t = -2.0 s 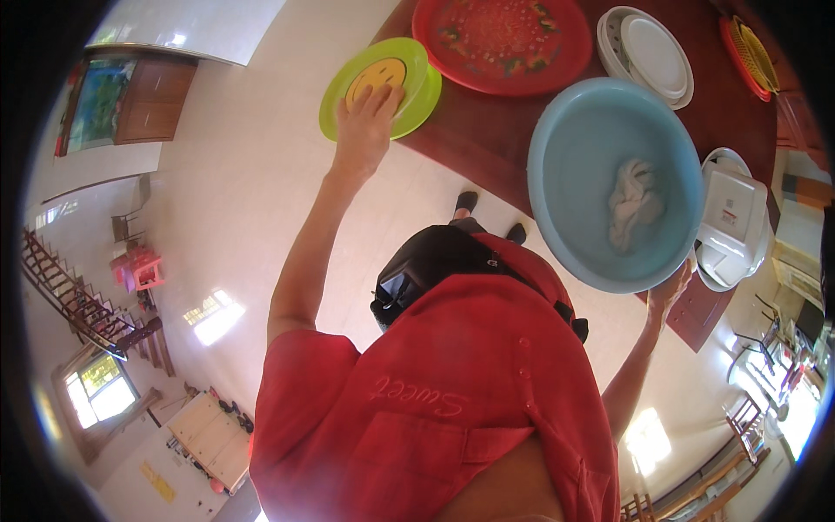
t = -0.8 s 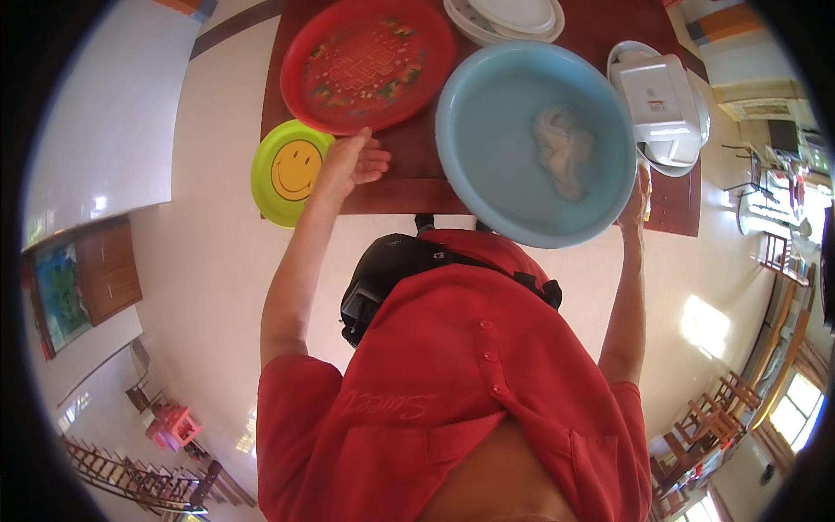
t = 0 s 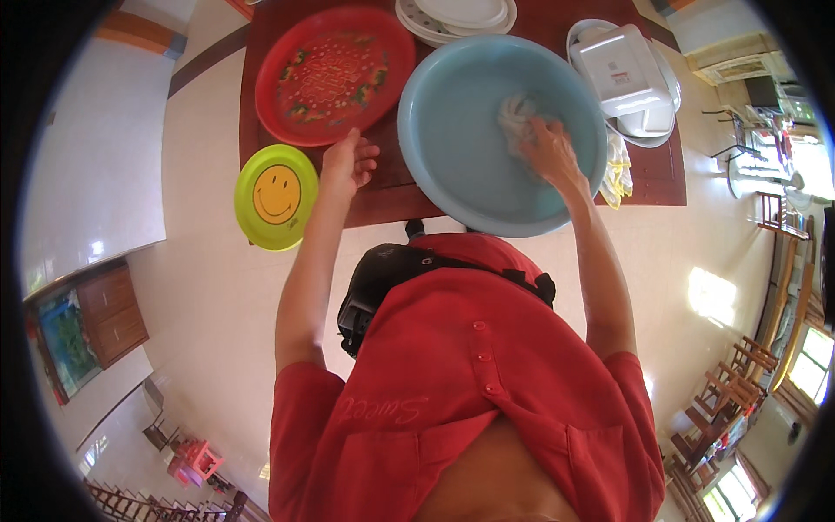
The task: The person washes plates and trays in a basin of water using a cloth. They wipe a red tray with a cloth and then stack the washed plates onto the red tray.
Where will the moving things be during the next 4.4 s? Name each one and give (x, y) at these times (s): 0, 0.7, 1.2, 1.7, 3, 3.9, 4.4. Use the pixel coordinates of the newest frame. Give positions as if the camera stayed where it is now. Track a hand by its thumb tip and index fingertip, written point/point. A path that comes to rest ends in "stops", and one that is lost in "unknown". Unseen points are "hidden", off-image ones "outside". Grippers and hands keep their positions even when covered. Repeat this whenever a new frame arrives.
red patterned round tray: (334, 76) (324, 95) stops
white dishcloth: (524, 128) (513, 140) (517, 140) (525, 143) (532, 120) (537, 123) (477, 95)
left hand: (358, 131)/(369, 144) (473, 119)/(502, 151) (487, 110)/(523, 131) (541, 139)/(542, 143) (554, 127)/(549, 142) (540, 84)/(531, 103) (450, 47)/(471, 60)
right hand: (528, 139)/(526, 121) (508, 142)/(532, 137) (528, 97)/(517, 106) (532, 108)/(486, 102) (518, 64)/(506, 67) (545, 84)/(525, 78) (487, 78)/(502, 50)

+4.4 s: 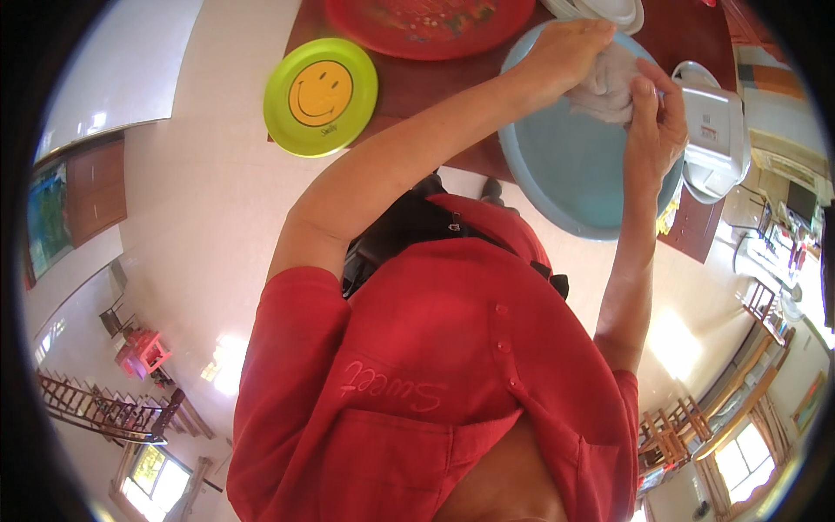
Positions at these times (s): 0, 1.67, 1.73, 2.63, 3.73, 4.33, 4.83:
red patterned round tray: (428, 10) outside outside (569, 54) (591, 71) (634, 49) (588, 24)
white dishcloth: (605, 86) (593, 119) (591, 121) (496, 7) (673, 26) (544, 66) (641, 111)
left hand: (607, 30)/(611, 51) outside outside outside outside outside outside
right hand: (627, 79)/(647, 61) (612, 143)/(610, 105) (610, 139)/(606, 104) (484, 86)/(478, 45) (651, 46)/(658, 28) (525, 126)/(537, 75) (630, 126)/(629, 103)

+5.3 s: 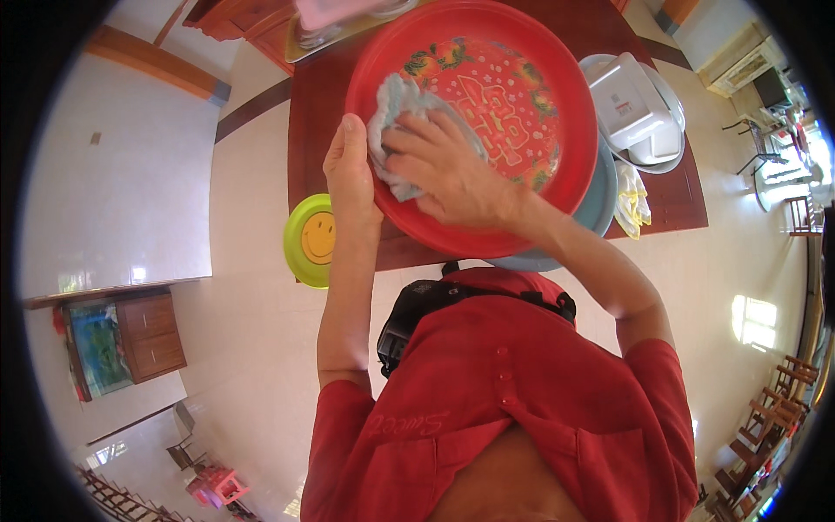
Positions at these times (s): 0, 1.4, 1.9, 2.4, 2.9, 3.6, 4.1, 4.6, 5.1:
red patterned round tray: (472, 127) (478, 187) (471, 199) (426, 156) (320, 89) (319, 119) (380, 135) (374, 142) (330, 133)
white dishcloth: (411, 133) (437, 61) (418, 76) (496, 21) (459, 118) (466, 113) (342, 133) (345, 184) (508, 85)
left hand: (345, 117)/(365, 108) (396, 109)/(397, 73) (398, 125)/(398, 88) (332, 111)/(328, 77) (248, 116)/(212, 89) (238, 152)/(226, 132) (298, 159)/(295, 136) (275, 164)/(282, 146) (223, 179)/(234, 155)
right hand: (426, 179)/(399, 157) (443, 81)/(421, 30) (437, 92)/(394, 21) (484, 39)/outside (455, 98)/(454, 93) (455, 118)/(458, 94) (371, 168)/(323, 135) (385, 208)/(340, 194) (488, 93)/(497, 68)

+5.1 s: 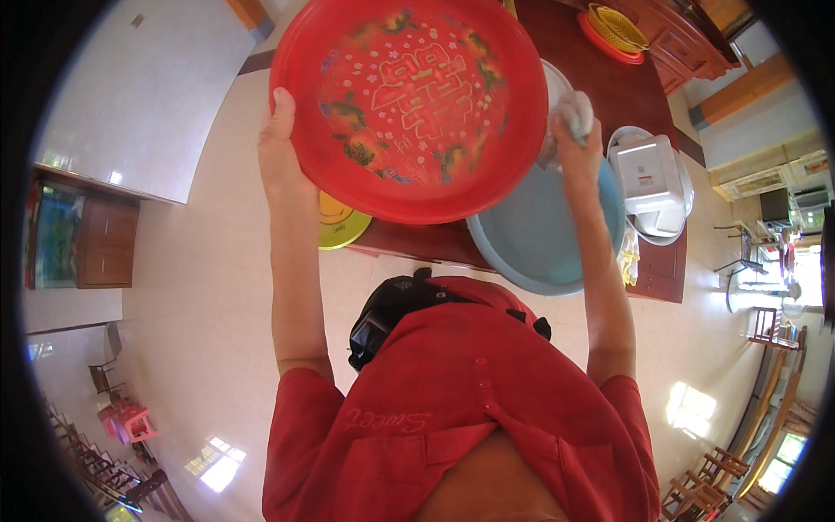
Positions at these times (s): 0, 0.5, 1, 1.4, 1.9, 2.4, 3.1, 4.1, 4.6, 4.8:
red patterned round tray: (410, 94) (472, 91) (422, 56) (461, 99) (414, 68) (371, 76) (360, 49) (392, 98) (406, 100) (408, 102)
white dishcloth: (569, 123) (603, 130) (574, 63) (468, 14) (467, 140) (490, 39) (411, 80) (504, 181) (536, 222) (532, 224)
left hand: (285, 87)/(302, 71) (418, 155)/(379, 83) (414, 143)/(408, 100) (403, 161)/(387, 104) (365, 115)/(348, 79) (341, 136)/(310, 92) (373, 91)/(361, 74) (402, 140)/(408, 122) (416, 154)/(422, 135) (419, 161)/(423, 139)
right hand: (550, 123)/(564, 105) (579, 104)/(582, 88) (594, 71)/(568, 44) (436, 53)/outside (445, 191)/(460, 137) (464, 48)/(489, 24) (407, 66)/(405, 54) (536, 167)/(522, 159) (521, 232)/(542, 222) (523, 240)/(540, 221)

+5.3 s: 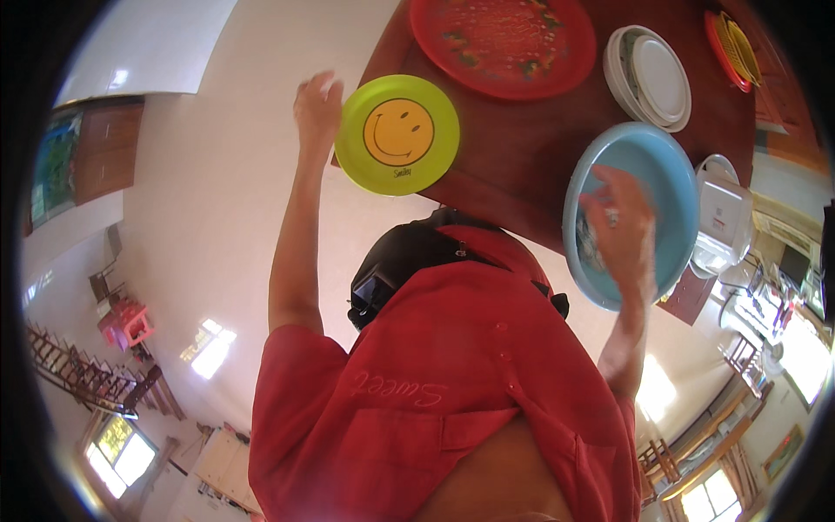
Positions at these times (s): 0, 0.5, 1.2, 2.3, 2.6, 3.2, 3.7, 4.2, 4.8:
green smiley plate with white underside: (398, 133) (407, 134) (465, 89) hidden hidden hidden hidden hidden (485, 138)
stack of green smiley plates with white undersides: hidden hidden hidden (516, 41) (512, 38) (524, 50) (524, 53) (509, 55) (479, 131)
left hand: (346, 84)/(336, 74) (356, 141)/(347, 133) (402, 76)/(414, 63) (468, 34)/(469, 33) (461, 33)/(463, 32) (485, 34)/(493, 39) (477, 33)/(475, 41) (500, 14)/(494, 24) (493, 84)/(486, 99)
right hand: (584, 200)/(594, 177) (453, 150)/(468, 139) (501, 110)/(504, 106) (509, 75)/(507, 52) (508, 72)/(503, 49) (535, 87)/(567, 95) (542, 82)/(548, 93) (524, 73)/(535, 91) (447, 117)/(456, 115)

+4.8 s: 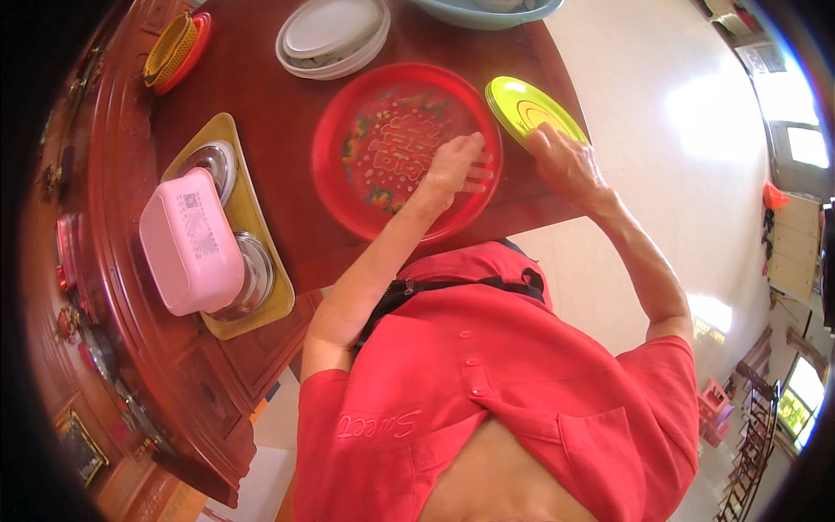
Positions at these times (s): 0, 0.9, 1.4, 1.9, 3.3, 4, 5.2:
green smiley plate with white underside: (535, 114) (548, 137) (547, 138) (547, 139) (403, 155) stops
green smiley plate with white underside: hidden hidden hidden hidden (544, 139) (545, 139) (563, 118)
stack of green smiley plates with white undersides: (530, 123) (542, 142) stops
left hand: (481, 137)/(482, 141) (479, 181)/(488, 170) (491, 183)/(492, 171) (453, 173)/(452, 168) (381, 170)/(352, 156) (383, 183)/(352, 160) (442, 178)/(438, 166)
right hand: (540, 149)/(540, 142) (530, 191)/(534, 175) (531, 190)/(530, 173) (532, 191)/(524, 171) (457, 128)/(454, 111) (510, 176)/(515, 152) (601, 145)/(596, 131)

